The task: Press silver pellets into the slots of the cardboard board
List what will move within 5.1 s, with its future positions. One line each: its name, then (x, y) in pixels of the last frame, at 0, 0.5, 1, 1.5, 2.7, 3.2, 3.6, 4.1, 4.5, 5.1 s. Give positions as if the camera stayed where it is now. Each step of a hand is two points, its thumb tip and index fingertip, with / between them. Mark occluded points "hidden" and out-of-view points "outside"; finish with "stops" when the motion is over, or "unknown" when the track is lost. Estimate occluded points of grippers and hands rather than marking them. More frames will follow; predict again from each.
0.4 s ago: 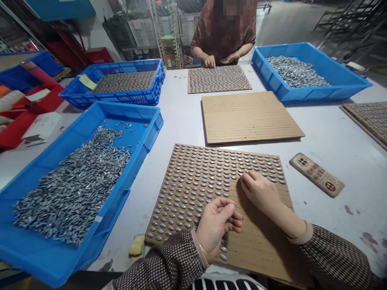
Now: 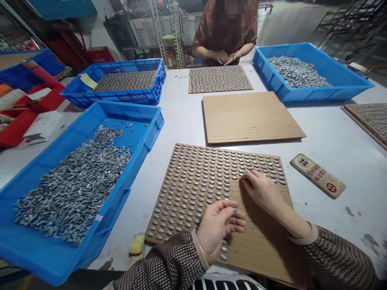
handful of silver pellets: hidden hidden hidden hidden (235, 204) (242, 203) hidden hidden hidden (246, 203)
silver oval pellet: hidden (233, 210) (240, 209) (251, 197) (248, 179) hidden hidden hidden hidden hidden
silver oval pellet: hidden hidden hidden hidden hidden hidden (259, 202) (263, 185) (258, 180) hidden
left hand: (236, 208)/(236, 207) (233, 209)/(232, 207) (242, 209)/(239, 206) (254, 199)/(246, 196) (236, 190)/(242, 194) (241, 186)/(251, 190) (264, 205)/(255, 203) (253, 203)/(249, 196) (252, 201)/(250, 199) (251, 196)/(251, 193)
right hand: (245, 178)/(245, 182) (245, 179)/(245, 182) (246, 178)/(244, 179) (255, 202)/(249, 198) (258, 186)/(248, 183) (254, 203)/(246, 202) (262, 204)/(262, 207) (269, 191)/(264, 189) (263, 183)/(258, 184) (261, 202)/(254, 196)

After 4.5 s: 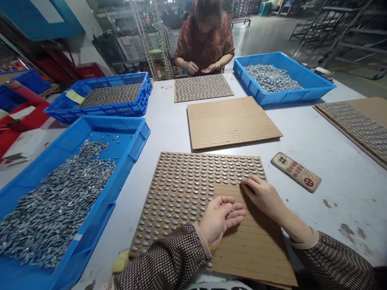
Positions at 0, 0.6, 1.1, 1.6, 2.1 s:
left hand: (233, 205)/(232, 202) (231, 199)/(231, 197) (241, 203)/(238, 204) (238, 208)/(235, 200) (238, 199)/(237, 200)
right hand: (245, 185)/(242, 186) (241, 205)/(234, 199) (244, 208)/(239, 207) (255, 191)/(249, 189) (255, 186)/(248, 187)

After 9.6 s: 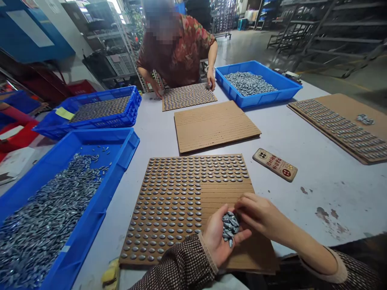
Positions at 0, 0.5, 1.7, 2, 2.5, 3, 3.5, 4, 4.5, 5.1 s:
handful of silver pellets: (230, 226) (221, 220) (218, 226) (211, 225) (207, 226) (198, 222) (192, 225) (193, 223) (199, 223) (204, 223)
left hand: (227, 206)/(238, 211) (223, 204)/(232, 206) (222, 209)/(225, 211) (217, 206)/(218, 208) (210, 206)/(213, 211) (205, 207)/(205, 210) (193, 207)/(197, 209) (193, 205)/(200, 206) (205, 205)/(208, 211) (206, 206)/(212, 207)
right hand: (242, 210)/(237, 213) (250, 181)/(248, 181) (248, 183)/(247, 183) (248, 190)/(244, 184) (220, 214)/(214, 213) (213, 212)/(211, 213) (211, 190)/(205, 189) (208, 195)/(205, 194) (211, 215)/(208, 215) (221, 214)/(207, 209)

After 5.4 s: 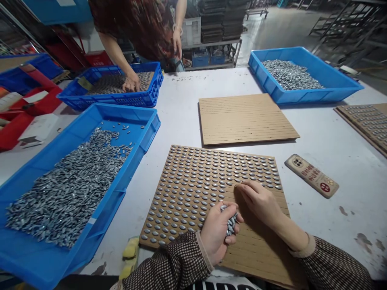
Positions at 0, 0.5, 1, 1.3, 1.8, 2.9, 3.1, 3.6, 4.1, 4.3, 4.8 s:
handful of silver pellets: (230, 222) (229, 219) (233, 223) (235, 224) (238, 224) (238, 220) (239, 217) (243, 222) stops
left hand: (235, 207)/(235, 207) (232, 206)/(236, 204) (239, 208)/(237, 209) (244, 206)/(240, 212) (240, 211)/(242, 207) (249, 203)/(243, 209) (252, 204)/(247, 210) (245, 207)/(246, 206) (246, 205)/(249, 207) (245, 207)/(245, 205) (249, 203)/(243, 208)
right hand: (245, 191)/(237, 188) (244, 194)/(238, 190) (246, 213)/(240, 212) (251, 216)/(244, 210) (252, 191)/(247, 190) (254, 213)/(247, 208) (256, 215)/(246, 204) (263, 194)/(259, 192) (256, 190)/(251, 189) (257, 189)/(252, 189) (254, 214)/(249, 217)

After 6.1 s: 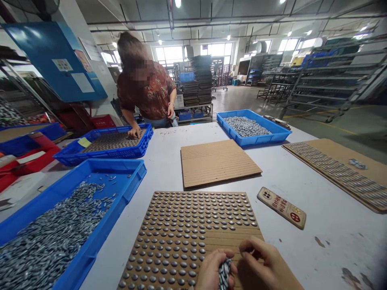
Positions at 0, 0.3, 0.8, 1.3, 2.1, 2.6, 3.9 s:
handful of silver pellets: (224, 274) (227, 277) (230, 282) (229, 281) (234, 275) (239, 281) (238, 272)
silver oval pellet: hidden hidden (237, 266) (239, 264) (243, 252) (251, 229) hidden
left hand: (226, 251)/(230, 256) (230, 255)/(230, 256) (235, 257)/(238, 262) (239, 264)/(235, 263) (244, 254)/(245, 257) (241, 262)/(243, 254) (255, 268)/(247, 267)
right hand: (244, 253)/(242, 258) (251, 242)/(249, 241) (245, 232)/(243, 232) (246, 232)/(243, 231) (253, 263)/(246, 258) (260, 236)/(250, 233) (258, 269)/(254, 271)

